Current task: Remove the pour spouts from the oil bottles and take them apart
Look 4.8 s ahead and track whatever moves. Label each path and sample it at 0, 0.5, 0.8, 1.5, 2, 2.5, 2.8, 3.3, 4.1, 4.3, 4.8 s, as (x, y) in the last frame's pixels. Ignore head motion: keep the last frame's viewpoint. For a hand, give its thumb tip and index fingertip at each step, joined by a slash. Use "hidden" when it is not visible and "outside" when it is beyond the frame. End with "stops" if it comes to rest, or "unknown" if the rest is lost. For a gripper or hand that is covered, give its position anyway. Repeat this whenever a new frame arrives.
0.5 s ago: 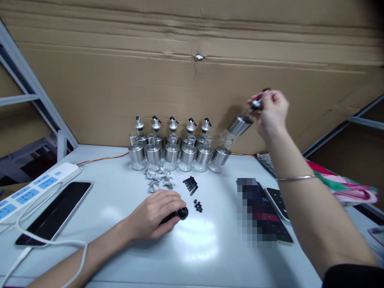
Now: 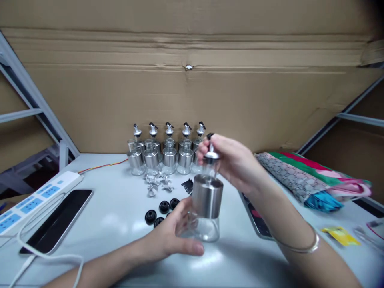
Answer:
glass oil bottle with steel sleeve: (208, 198) (199, 243) (193, 245) (194, 242) (193, 238) (191, 237) (193, 243) (193, 242) (231, 167) (227, 166) (218, 159)
silver spout body: (211, 153) (199, 193) (196, 190) (191, 185) (191, 181) (188, 176) (198, 163) (202, 190) (249, 150) (243, 150) (233, 147)
black spout lever: (211, 138) hidden hidden hidden hidden (188, 169) (200, 156) hidden hidden hidden hidden
black round spout stopper: (211, 161) (198, 200) (196, 198) (192, 192) (190, 189) (189, 186) (198, 171) hidden hidden hidden hidden
left hand: (204, 254)/(201, 199) outside/(214, 265) outside/(210, 264) (199, 284)/(211, 250) (195, 273)/(209, 246) (191, 273)/(208, 242) (193, 284)/(209, 248) (194, 283)/(211, 248) (202, 249)/(212, 244) (199, 248)/(212, 243) (198, 249)/(212, 244)
right hand: (211, 135)/(210, 145) (181, 172)/(195, 185) (183, 164)/(194, 186) (177, 172)/(180, 177) (182, 182)/(185, 178) (177, 173)/(182, 174) (190, 163)/(194, 159) (198, 208)/(199, 204) (235, 155)/(243, 159) (233, 155)/(238, 158) (224, 150)/(225, 150)

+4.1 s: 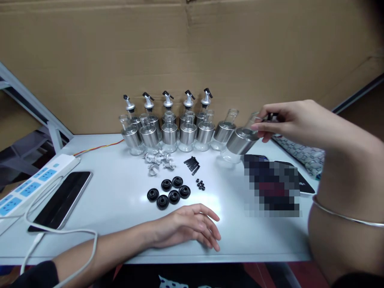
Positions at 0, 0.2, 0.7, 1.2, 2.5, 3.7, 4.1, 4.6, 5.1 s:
glass oil bottle with steel sleeve: (241, 142) (236, 141) (225, 134) stops
silver spout body: (268, 118) (259, 119) (245, 118) hidden (187, 203) (190, 222) (189, 218) stops
black spout lever: hidden hidden hidden hidden (194, 198) (204, 219) (207, 203) (204, 167) (201, 169)
left hand: (207, 229)/(217, 221) (204, 227)/(217, 221) (203, 228)/(217, 222) (203, 230)/(218, 222) (205, 223)/(195, 223) (206, 256)/(209, 252) (205, 244)/(206, 243) stops
right hand: (248, 127)/(258, 131) (244, 127)/(250, 130) (233, 122)/(234, 122) (218, 117)/(222, 116) (183, 205)/(180, 202) (178, 200)/(196, 214) (187, 180)/(204, 192) (207, 160)/(212, 165) unknown

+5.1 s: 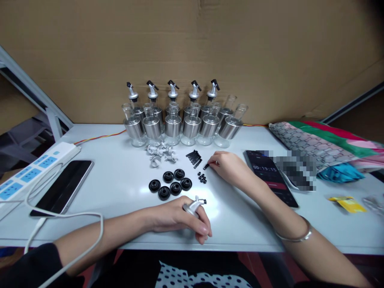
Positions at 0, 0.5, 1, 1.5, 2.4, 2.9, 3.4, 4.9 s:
silver spout body: (193, 207) (192, 207) (193, 207) (193, 207) (193, 207) (193, 207) (189, 196) (190, 196)
black spout lever: (203, 162) (199, 163) (195, 165) (195, 165) (196, 165) (195, 163) stops
small black spout cap: (204, 202) (204, 202) (204, 202) (204, 202) (204, 202) (204, 202) (196, 186) (204, 169)
left hand: (207, 233)/(209, 234) (207, 231)/(211, 234) (206, 232)/(211, 236) (207, 232)/(211, 234) (207, 232)/(211, 236) (207, 231)/(211, 235) (200, 197)/(211, 219) (205, 205)/(212, 217)

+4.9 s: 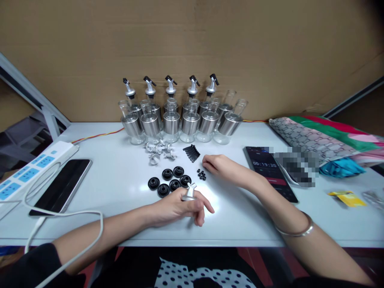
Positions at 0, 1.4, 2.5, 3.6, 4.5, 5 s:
small black spout cap: (203, 166) (198, 171) (200, 173) (199, 173) (201, 171) (200, 170)
right hand: (205, 163)/(205, 172) (209, 168)/(196, 173) (203, 184)/(195, 177) (197, 178)/(195, 179) (199, 175)/(197, 174) (197, 175)/(197, 171)

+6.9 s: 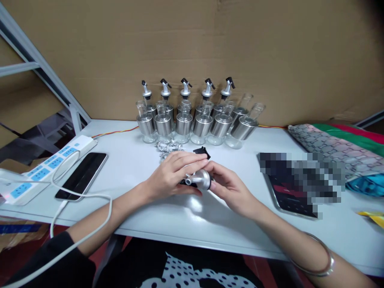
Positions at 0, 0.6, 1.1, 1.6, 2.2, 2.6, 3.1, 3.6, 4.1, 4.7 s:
silver spout body: (200, 180) (193, 174) (197, 172) (197, 175) (193, 174) (196, 176) (195, 173) (195, 173) (193, 172) (189, 169)
black round spout stopper: (209, 178) (201, 173) (206, 172) (207, 177) (201, 177) (204, 175) (201, 173) (201, 173) (201, 173) (198, 171)
left hand: (203, 198)/(210, 158) (199, 183)/(204, 167) (201, 182)/(208, 167) (203, 188)/(210, 170) (199, 186)/(204, 173) (196, 179)/(207, 168) (192, 173)/(203, 166) (195, 174)/(203, 165) (198, 179)/(200, 164) (197, 177)/(196, 164)
right hand: (205, 182)/(200, 182) (199, 172)/(204, 184) (204, 175)/(206, 181) (204, 182)/(206, 178) (204, 182)/(202, 178) (203, 180)/(201, 177) (200, 174)/(197, 171) (199, 177)/(208, 174) (202, 178)/(202, 183) (201, 176)/(201, 168)

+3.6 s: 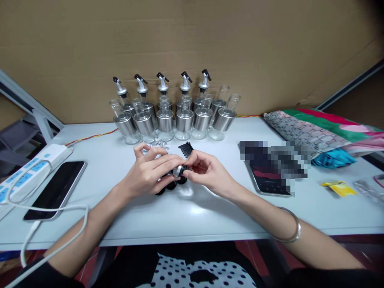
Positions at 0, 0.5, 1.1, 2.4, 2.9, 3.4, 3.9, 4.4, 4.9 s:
silver spout body: (178, 171) (176, 170) (171, 167) (171, 168) (174, 170) (151, 144) (156, 152) hidden hidden
black round spout stopper: (184, 170) (183, 170) (180, 169) (180, 170) (183, 170) (185, 161) (183, 162) (181, 170) (175, 172)
left hand: (177, 172)/(185, 162) (181, 177)/(182, 161) (180, 175)/(178, 162) (182, 176)/(179, 164) (183, 178)/(182, 163) (161, 149)/(158, 138) (161, 154)/(165, 146) (164, 154)/(168, 143) (159, 153)/(170, 150)
right hand: (182, 174)/(191, 170) (185, 175)/(185, 181) (183, 174)/(183, 166) (188, 176)/(182, 177) (183, 172)/(184, 167) (188, 167)/(187, 165) (188, 166)/(182, 163) (186, 172)/(177, 172) (181, 173)/(173, 171)

